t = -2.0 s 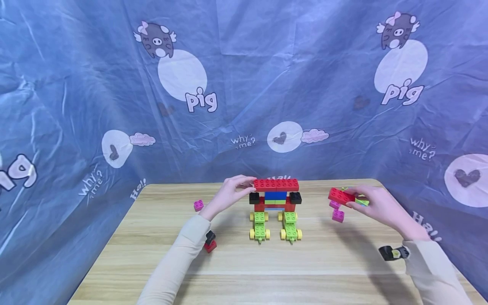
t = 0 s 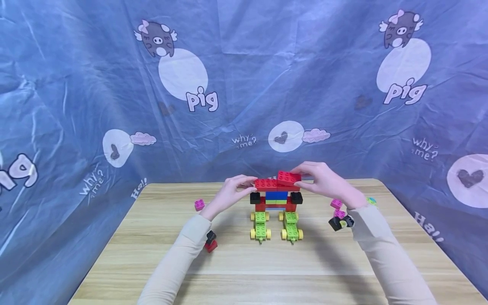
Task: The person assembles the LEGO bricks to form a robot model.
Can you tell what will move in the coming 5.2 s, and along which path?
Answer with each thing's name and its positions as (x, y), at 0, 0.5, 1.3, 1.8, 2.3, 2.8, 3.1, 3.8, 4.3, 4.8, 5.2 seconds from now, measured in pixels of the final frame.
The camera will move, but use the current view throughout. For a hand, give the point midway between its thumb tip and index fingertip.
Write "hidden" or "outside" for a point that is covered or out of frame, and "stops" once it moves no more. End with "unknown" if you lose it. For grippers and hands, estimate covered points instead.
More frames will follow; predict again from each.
red rectangular LEGO brick: (289, 178) (281, 178) (277, 179) stops
right hand: (299, 181) (289, 181) (285, 181) (284, 180) (284, 180) (285, 180) (285, 181) (284, 181) (280, 181) stops

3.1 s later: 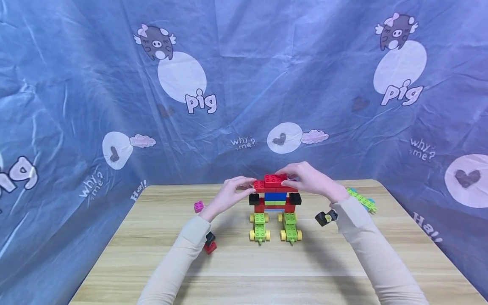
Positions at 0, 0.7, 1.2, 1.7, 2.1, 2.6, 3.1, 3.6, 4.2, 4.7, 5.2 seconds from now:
left hand: (261, 187) (261, 188) (260, 187) (260, 187) (260, 187) (260, 187) (261, 187) (261, 187) (261, 187) (266, 184) (273, 181)

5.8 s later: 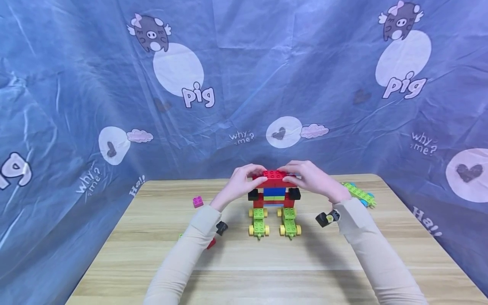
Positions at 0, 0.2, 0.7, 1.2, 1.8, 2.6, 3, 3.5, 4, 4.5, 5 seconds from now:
left hand: (272, 176) (272, 177) (272, 177) (272, 177) (262, 183) (261, 183) (260, 183) (260, 182) (248, 185) (219, 189) (202, 197)
right hand: (285, 177) (286, 177) (285, 178) (286, 178) (272, 177) (278, 176) (289, 177) stops

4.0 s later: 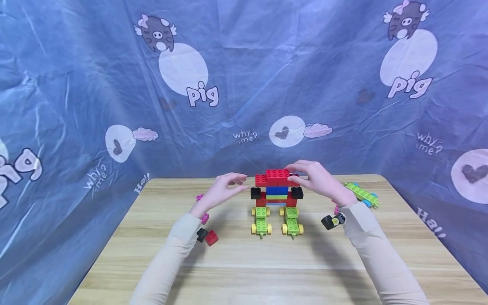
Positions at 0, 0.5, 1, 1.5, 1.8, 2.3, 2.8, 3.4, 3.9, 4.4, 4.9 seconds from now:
pink square LEGO brick: (200, 198) (200, 198) (200, 198) (202, 199) (202, 199) (203, 196) (212, 187) (226, 181) (237, 176) (247, 174) (251, 174)
left hand: (251, 184) (222, 188) (205, 195) (204, 200) (204, 200) (206, 198) (215, 188) (229, 182) (240, 177) (251, 174) (255, 175)

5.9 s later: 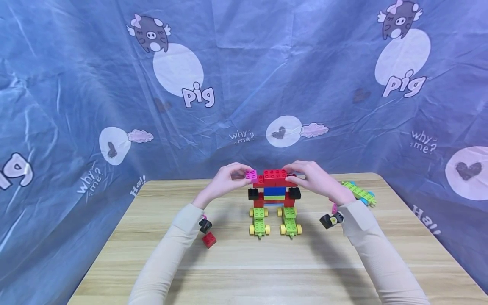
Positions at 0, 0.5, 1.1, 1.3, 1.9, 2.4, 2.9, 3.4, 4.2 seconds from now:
left hand: (256, 178) (257, 177) (258, 177) (258, 177) (258, 177) (258, 177) (249, 179) (226, 197) (202, 222)

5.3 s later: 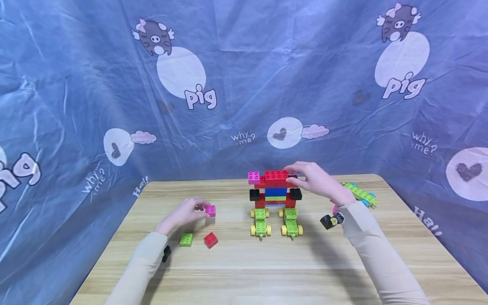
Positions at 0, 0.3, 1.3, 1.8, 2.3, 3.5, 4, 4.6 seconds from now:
pink square LEGO brick: (210, 210) (214, 203) (226, 188) (230, 180) (236, 172) (246, 171) stops
left hand: (213, 213) (216, 205) (230, 190) (233, 183) (238, 174) (250, 173) stops
right hand: (290, 177) (288, 176) (265, 178) stops

